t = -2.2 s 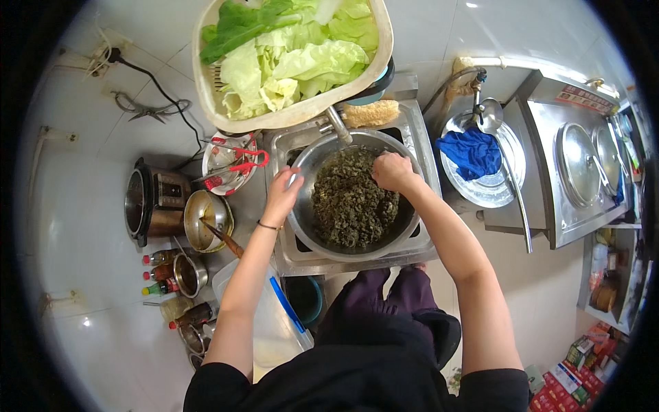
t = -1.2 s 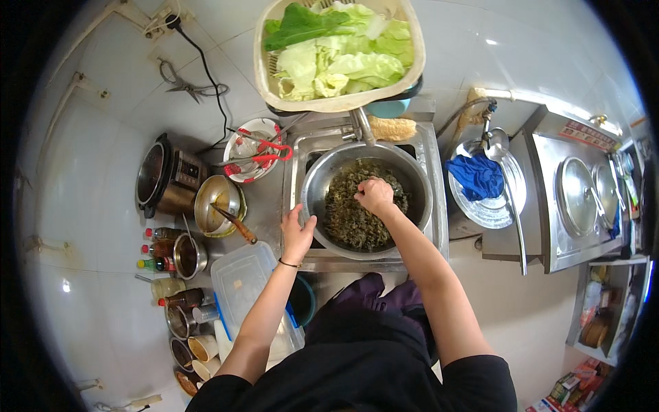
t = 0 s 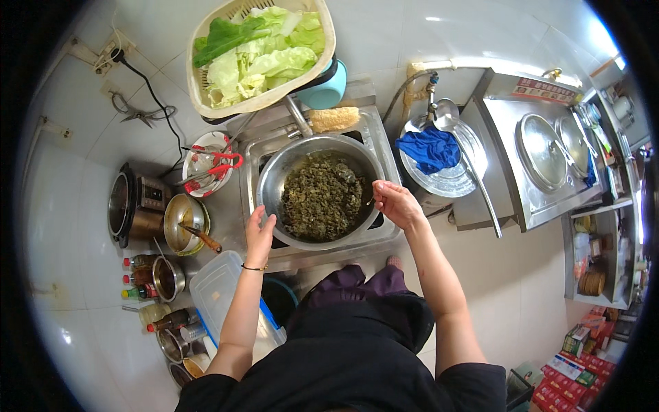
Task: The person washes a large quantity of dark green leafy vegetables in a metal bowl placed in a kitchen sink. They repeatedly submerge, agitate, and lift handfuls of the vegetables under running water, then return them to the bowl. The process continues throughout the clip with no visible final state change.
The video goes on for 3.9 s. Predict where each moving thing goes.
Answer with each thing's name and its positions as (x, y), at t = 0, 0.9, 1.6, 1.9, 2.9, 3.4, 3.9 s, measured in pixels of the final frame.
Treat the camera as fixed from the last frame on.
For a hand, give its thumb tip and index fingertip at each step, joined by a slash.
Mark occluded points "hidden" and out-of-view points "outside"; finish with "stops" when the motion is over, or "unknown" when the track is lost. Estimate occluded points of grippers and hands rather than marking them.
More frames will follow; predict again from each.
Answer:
small scraps of dark greens: (372, 200) (387, 214) (388, 214) (389, 218) (379, 220) hidden hidden
left hand: (273, 217)/(264, 207) (257, 212)/(252, 203) (279, 204)/(284, 198) (282, 202)/(284, 204) (267, 198)/(269, 198) (266, 193)/(267, 192) (264, 186)/(264, 186)
right hand: (381, 184)/(374, 184) (387, 215)/(388, 211) (387, 215)/(390, 213) (388, 217)/(391, 216) (378, 220)/(379, 218) (338, 216)/(339, 212) (293, 217)/(301, 206)

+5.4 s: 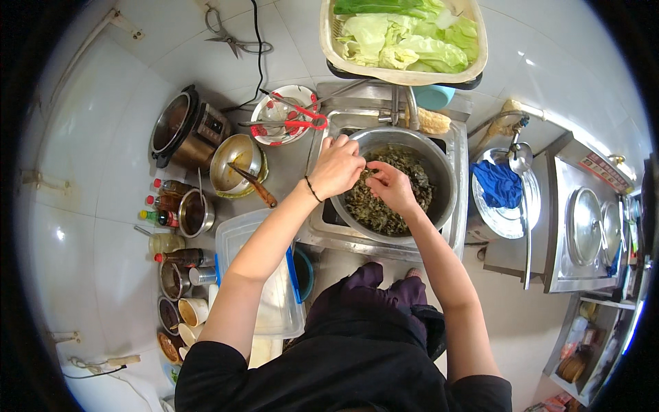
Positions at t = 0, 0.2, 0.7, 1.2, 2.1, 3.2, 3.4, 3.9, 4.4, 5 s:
small scraps of dark greens: (370, 172) (373, 171) (399, 188) (410, 185) (418, 192) (391, 253) hidden hidden hidden hidden
left hand: (359, 169)/(358, 170) (370, 167)/(368, 168) (341, 184)/(341, 173) (327, 214)/(326, 206) (331, 218)/(333, 211) (356, 295)/(357, 293) (355, 283)/(356, 280) (369, 284)/(370, 280) (413, 293)/(412, 281) (345, 232)/(346, 226)
right hand: (370, 182)/(370, 169) (373, 176)/(374, 169) (401, 181)/(399, 179) (416, 180)/(412, 177) (424, 189)/(420, 186) (392, 245)/(391, 244) (387, 232)/(387, 230) (381, 284)/(379, 274) (427, 286)/(425, 285) (455, 235)/(453, 233)

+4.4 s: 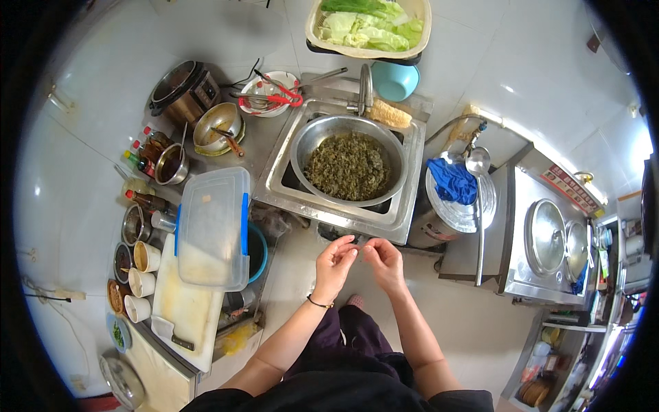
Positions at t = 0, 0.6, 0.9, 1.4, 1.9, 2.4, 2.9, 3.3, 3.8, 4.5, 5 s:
handful of dark leafy greens: hidden hidden hidden (327, 191) (338, 187) (333, 188) (338, 177) (332, 174) (343, 171) hidden hidden
left hand: (352, 251)/(352, 239) (298, 189)/(300, 186) (301, 166)/(303, 163) (289, 169)/(291, 166) (282, 173)/(283, 171) (273, 183)/(275, 180) (296, 190)/(298, 187) (329, 206)/(329, 202) (331, 206)/(331, 201) (358, 199)/(344, 182) (357, 192)/(343, 171)
right hand: (367, 248)/(366, 247) (402, 211)/(400, 210) (360, 191)/(361, 191) (327, 191)/(333, 189) (337, 186)/(337, 186) (333, 186)/(334, 186) (341, 174)/(339, 174) (334, 176)/(332, 170) (344, 164)/(340, 162) (334, 162)/(333, 161) (332, 161)/(337, 159)

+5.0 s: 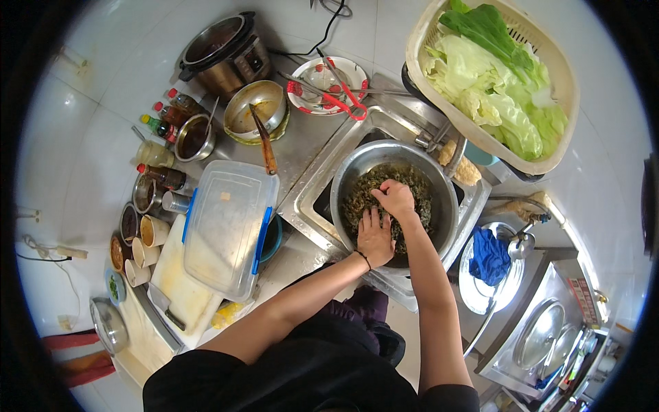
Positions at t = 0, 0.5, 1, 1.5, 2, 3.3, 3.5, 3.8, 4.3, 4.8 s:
left hand: (392, 242)/(385, 213) (397, 250)/(389, 222) (393, 255)/(385, 230) (387, 272)/(386, 250) (382, 274)/(380, 255) (382, 269)/(380, 250) (381, 268)/(379, 249) (375, 267)/(374, 248) (362, 217)/(362, 202) (358, 193)/(360, 194)
right hand: (378, 193)/(384, 190) (384, 203)/(387, 197) (376, 201)/(372, 197) (374, 202)/(370, 198) (376, 202)/(374, 199) (373, 198)/(375, 187) (375, 197)/(373, 191) (380, 194)/(379, 191) (387, 196)/(386, 191) (386, 192)/(382, 184)

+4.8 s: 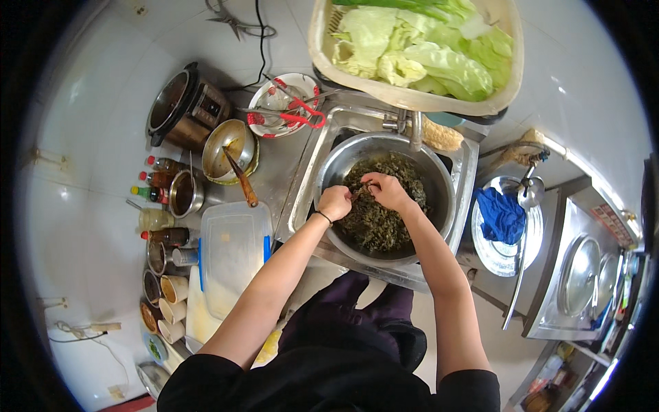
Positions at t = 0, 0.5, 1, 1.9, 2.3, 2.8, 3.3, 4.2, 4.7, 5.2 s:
handful of dark leafy greens: (361, 188) (358, 190) (375, 190) (374, 196) (358, 195) (360, 194) (358, 196) (361, 193) (362, 195) (362, 203)
left hand: (346, 197)/(348, 197) (352, 191)/(354, 189) (338, 191)/(342, 183) (343, 191)/(343, 189) (351, 191)/(356, 186) (349, 184)/(359, 183) (351, 189)/(354, 184) (349, 171)/(354, 184) (348, 173)/(351, 187) (346, 172)/(348, 185)
right hand: (372, 188)/(366, 181) (363, 183)/(358, 182) (374, 179)/(371, 179) (379, 183)/(374, 185) (365, 184)/(357, 180) (369, 184)/(359, 180) (366, 183)/(358, 181) (352, 196)/(356, 186) (354, 193)/(357, 186) (363, 194)/(363, 191)

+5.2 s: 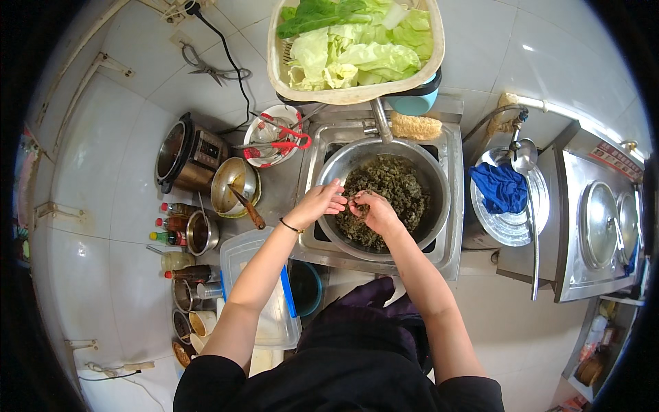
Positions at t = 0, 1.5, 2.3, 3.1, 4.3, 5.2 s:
handful of dark leafy greens: (359, 206) (366, 208) (391, 216) (390, 219) (373, 213) (398, 219)
left hand: (336, 180)/(343, 193) (325, 195)/(324, 173) (346, 215)/(345, 216) (342, 203)/(344, 204) (358, 195)/(361, 195) (384, 190)/(382, 191)
right hand: (358, 198)/(358, 195) (366, 199)/(367, 196) (392, 205)/(390, 203) (392, 207)/(391, 205) (374, 203)/(373, 200) (402, 205)/(398, 204)

